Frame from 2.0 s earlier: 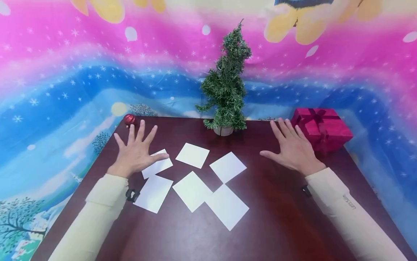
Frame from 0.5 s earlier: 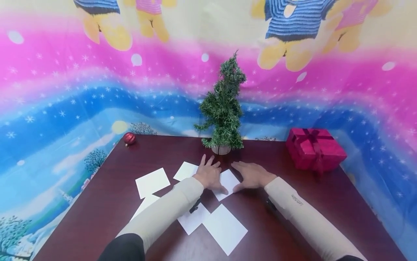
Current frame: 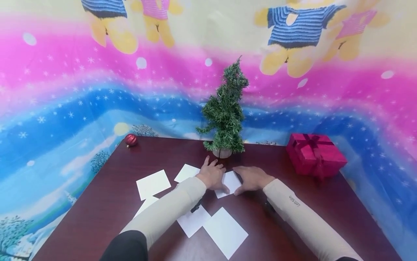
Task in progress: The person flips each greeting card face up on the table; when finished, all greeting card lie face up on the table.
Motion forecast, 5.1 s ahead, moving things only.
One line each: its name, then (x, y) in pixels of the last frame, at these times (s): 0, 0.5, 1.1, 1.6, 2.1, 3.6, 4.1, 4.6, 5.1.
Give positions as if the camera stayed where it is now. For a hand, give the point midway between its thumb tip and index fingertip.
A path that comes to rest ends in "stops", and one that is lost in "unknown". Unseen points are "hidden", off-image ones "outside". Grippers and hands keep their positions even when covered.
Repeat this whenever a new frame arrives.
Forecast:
white Happy Birthday card: (228, 183) (228, 182) (229, 183) (230, 183) (230, 183) (232, 176) (230, 171) (231, 177) (230, 177)
right hand: (236, 181) (234, 180) (234, 182) (235, 184) (235, 185) (233, 178) (232, 172) (238, 175) (236, 181)

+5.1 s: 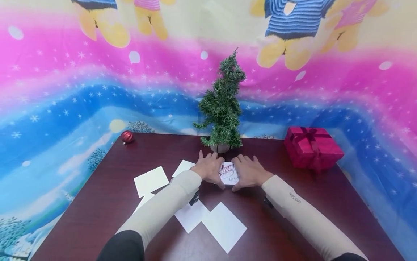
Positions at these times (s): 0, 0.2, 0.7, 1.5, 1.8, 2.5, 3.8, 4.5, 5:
left hand: (226, 175) (227, 175) (227, 177) (228, 178) (216, 174) (187, 173) (185, 174) (188, 173) (191, 172)
right hand: (234, 177) (235, 177) (236, 180) (237, 181) (226, 178) (197, 175) (197, 178) (190, 175) (188, 168)

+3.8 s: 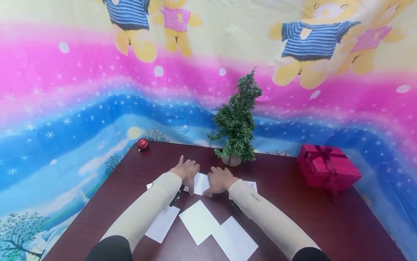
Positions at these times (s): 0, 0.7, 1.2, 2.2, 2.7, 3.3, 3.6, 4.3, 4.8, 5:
white Happy Birthday card: (200, 184) (199, 181) (200, 171) (203, 179) (204, 181) (208, 181) (208, 181) (207, 182) (207, 185) (212, 182)
left hand: (197, 183) (200, 181) (203, 181) (202, 181) (203, 182) (205, 184) (205, 184) (204, 182) (181, 175) (174, 180)
right hand: (209, 187) (202, 184) (201, 176) (207, 180) (209, 184) (213, 184) (214, 184) (213, 184) (195, 183) (187, 184)

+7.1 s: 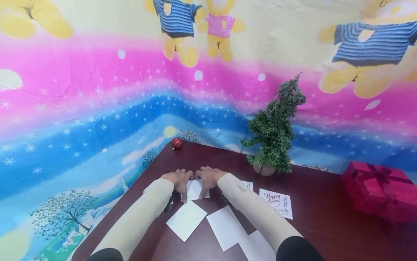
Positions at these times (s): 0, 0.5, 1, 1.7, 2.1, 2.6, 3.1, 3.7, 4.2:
white card with colorful picture: (194, 190) (194, 189) (193, 189) (193, 185) (195, 182) (196, 173) (198, 170) (196, 176) (197, 177)
left hand: (191, 191) (191, 188) (189, 188) (191, 187) (193, 183) (196, 175) (202, 172) (197, 176) (198, 176)
right hand: (199, 190) (200, 189) (199, 189) (199, 185) (203, 184) (204, 176) (202, 174) (205, 175) (204, 179)

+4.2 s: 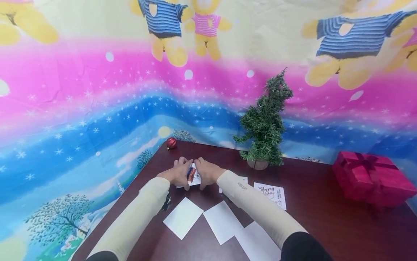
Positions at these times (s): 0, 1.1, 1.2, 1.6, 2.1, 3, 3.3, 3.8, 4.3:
white card with colorful picture: (192, 175) (192, 182) (192, 183) (193, 184) (195, 181) stops
left hand: (193, 174) (192, 185) (192, 185) (191, 186) (193, 184) (189, 184) (185, 192) (183, 215) (180, 220)
right hand: (199, 176) (199, 188) (199, 188) (200, 188) (202, 186) (201, 186) (196, 196) (193, 214) (192, 214)

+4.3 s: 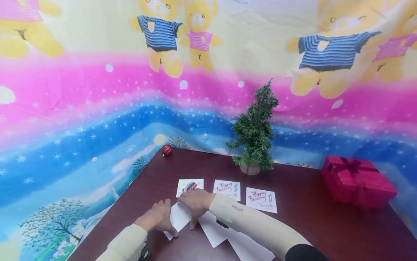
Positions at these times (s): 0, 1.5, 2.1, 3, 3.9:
white Happy Birthday card: (178, 219) (182, 206) (183, 198) (175, 204) (181, 208)
left hand: (175, 222) (180, 209) (185, 201) (183, 202) (182, 211)
right hand: (186, 217) (188, 208) (187, 203) (187, 198) (185, 207)

